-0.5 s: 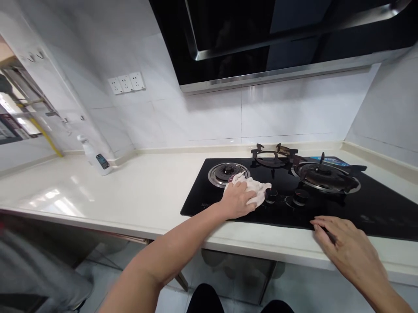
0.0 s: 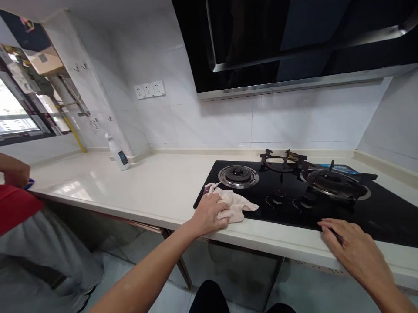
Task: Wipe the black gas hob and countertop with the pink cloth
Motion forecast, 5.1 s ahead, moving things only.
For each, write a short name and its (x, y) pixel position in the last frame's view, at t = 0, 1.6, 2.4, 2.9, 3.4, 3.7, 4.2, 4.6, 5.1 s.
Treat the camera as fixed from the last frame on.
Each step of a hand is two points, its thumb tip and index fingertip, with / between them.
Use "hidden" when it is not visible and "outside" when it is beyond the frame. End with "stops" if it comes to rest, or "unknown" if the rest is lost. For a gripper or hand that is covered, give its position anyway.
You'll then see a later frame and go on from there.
pink cloth: (229, 204) (220, 227) (128, 216) (173, 222) (271, 237) (275, 238) (247, 231) (273, 239) (379, 261)
left hand: (226, 217)/(228, 211) (215, 240)/(215, 221) (126, 219)/(122, 204) (183, 222)/(181, 210) (309, 260)/(288, 229) (306, 265)/(298, 229) (219, 204)/(218, 200) (220, 205)/(219, 201) (222, 205)/(219, 200)

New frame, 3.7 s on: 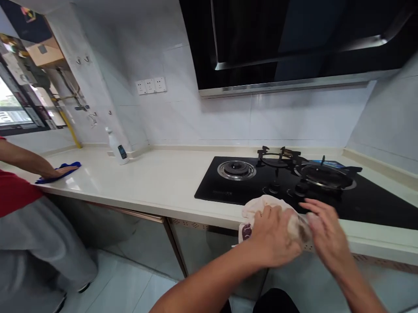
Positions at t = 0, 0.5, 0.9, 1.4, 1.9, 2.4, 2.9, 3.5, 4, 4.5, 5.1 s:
pink cloth: (271, 221) (245, 217) (269, 222) (360, 237) (362, 214) (320, 220) (300, 224) (273, 219) (226, 207) (258, 219) (307, 232)
left hand: (298, 241)/(291, 211) (219, 194)/(218, 190) (220, 194)/(219, 191) (222, 195)/(218, 191) (222, 195)/(218, 191) (222, 195)/(219, 191) (223, 196)/(220, 191) (223, 196)/(221, 192) (211, 187)/(214, 183) (218, 191)/(218, 188) (222, 197)/(219, 191)
right hand: (304, 216)/(297, 206) (224, 229)/(231, 205) (261, 235)/(263, 212) (378, 233)/(369, 215) (352, 190)/(357, 189) (309, 194)/(308, 189) (288, 208)/(286, 201) (262, 208)/(260, 202) (210, 196)/(209, 189) (248, 212)/(247, 197) (291, 218)/(295, 216)

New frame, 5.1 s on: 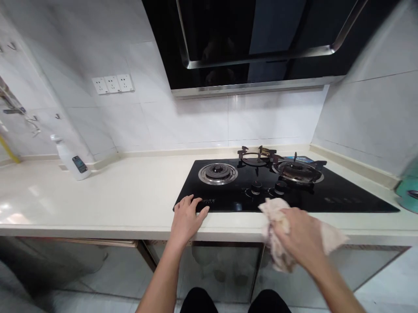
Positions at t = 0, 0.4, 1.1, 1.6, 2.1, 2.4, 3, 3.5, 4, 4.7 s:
pink cloth: (291, 233) (238, 237) (350, 230) (226, 233) (228, 234) (233, 229) (208, 233) (154, 235) (238, 236) (152, 234)
left hand: (205, 207)/(202, 200) (204, 207)/(201, 200) (206, 207)/(202, 201) (202, 203)/(201, 198) (235, 239)/(229, 214) (246, 246)/(238, 219) (213, 245)/(204, 219) (168, 238)/(161, 217) (254, 247)/(241, 223) (147, 224)/(148, 219)
right hand: (275, 221)/(278, 217) (228, 237)/(228, 222) (347, 214)/(352, 219) (210, 227)/(217, 220) (247, 217)/(235, 211) (257, 210)/(251, 206) (256, 215)/(252, 206) (254, 217)/(251, 205) (256, 217)/(251, 205) (257, 219)/(252, 205)

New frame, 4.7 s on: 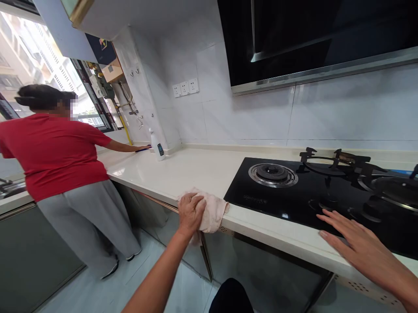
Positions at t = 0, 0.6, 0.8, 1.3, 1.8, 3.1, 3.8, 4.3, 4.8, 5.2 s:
pink cloth: (205, 211) (238, 226) (212, 215) (199, 195) (211, 207) (225, 173) (212, 194) (218, 187) (220, 185) (222, 183)
left hand: (202, 202)/(203, 198) (235, 217)/(235, 211) (209, 205)/(210, 200) (201, 183)/(201, 182) (217, 200)/(216, 192) (235, 168)/(234, 165) (211, 192)/(210, 180) (217, 188)/(218, 177) (218, 185)/(211, 181) (217, 178)/(215, 169)

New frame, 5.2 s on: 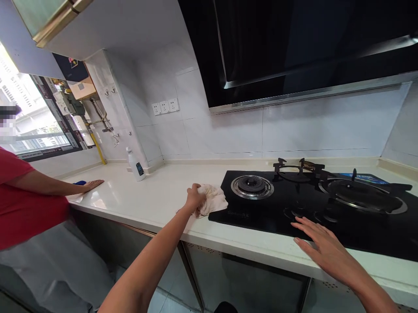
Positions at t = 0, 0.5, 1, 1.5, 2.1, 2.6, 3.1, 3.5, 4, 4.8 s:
pink cloth: (207, 201) (199, 202) (189, 207) (190, 202) (227, 180) (230, 189) (248, 213) (264, 206) (234, 212) (252, 222)
left hand: (202, 196)/(200, 187) (197, 198)/(192, 189) (187, 206)/(181, 197) (194, 200)/(187, 191) (225, 174)/(225, 173) (228, 189)/(227, 184) (256, 215)/(254, 201) (281, 208)/(268, 194) (235, 210)/(231, 200) (260, 221)/(255, 208)

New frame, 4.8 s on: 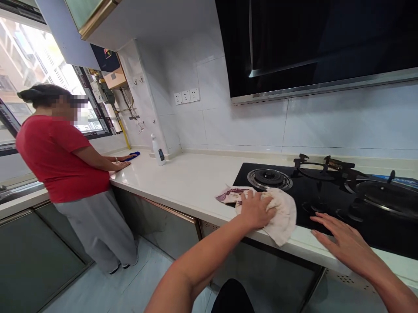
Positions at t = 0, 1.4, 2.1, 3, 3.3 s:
pink cloth: (266, 210) (214, 210) (294, 238) (197, 209) (203, 212)
left hand: (276, 210)/(270, 198) (220, 214)/(218, 206) (309, 260)/(297, 234) (198, 215)/(193, 198) (205, 221)/(198, 202)
right hand: (312, 232)/(309, 220) (313, 235)/(310, 220) (321, 231)/(314, 223) (312, 233)/(310, 220) (310, 234)/(308, 220)

